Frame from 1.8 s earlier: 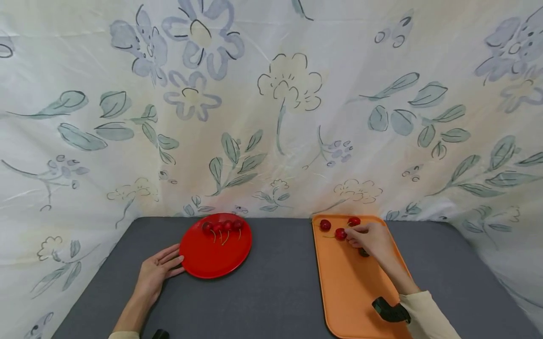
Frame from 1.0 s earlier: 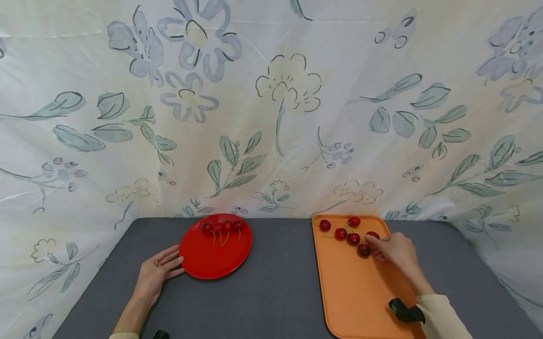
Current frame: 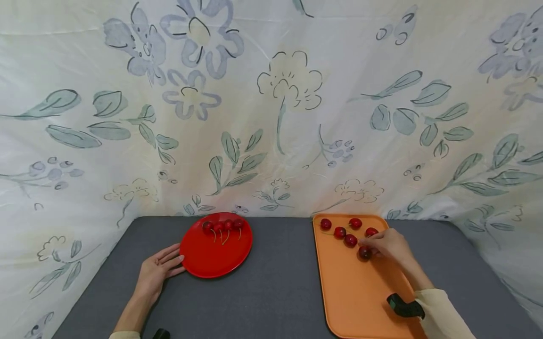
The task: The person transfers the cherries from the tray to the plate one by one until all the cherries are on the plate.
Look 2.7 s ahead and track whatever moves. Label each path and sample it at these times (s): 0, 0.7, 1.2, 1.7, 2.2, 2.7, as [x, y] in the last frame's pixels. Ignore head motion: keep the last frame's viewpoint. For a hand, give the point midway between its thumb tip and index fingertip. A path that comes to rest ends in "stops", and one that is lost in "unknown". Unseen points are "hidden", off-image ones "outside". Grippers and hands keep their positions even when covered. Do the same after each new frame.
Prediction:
red cherry: [365, 253] [360, 247] [334, 239] [312, 225] [283, 219] [265, 224]
right hand: [366, 248] [367, 242] [344, 233] [318, 230] [291, 228] [269, 237]

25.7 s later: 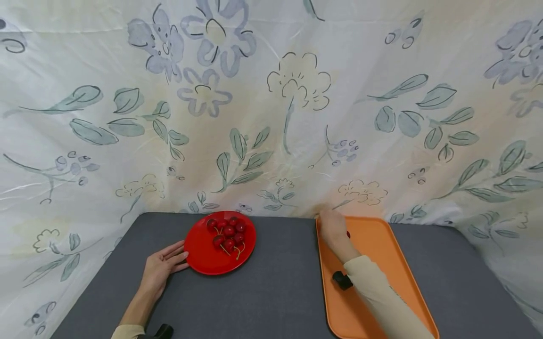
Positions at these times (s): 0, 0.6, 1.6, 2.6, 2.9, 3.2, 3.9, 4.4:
red cherry: hidden [317, 221] [262, 236] [242, 247] stops
right hand: [327, 223] [318, 208] [270, 223] [252, 235] [255, 231] [267, 224] [309, 221] [329, 235]

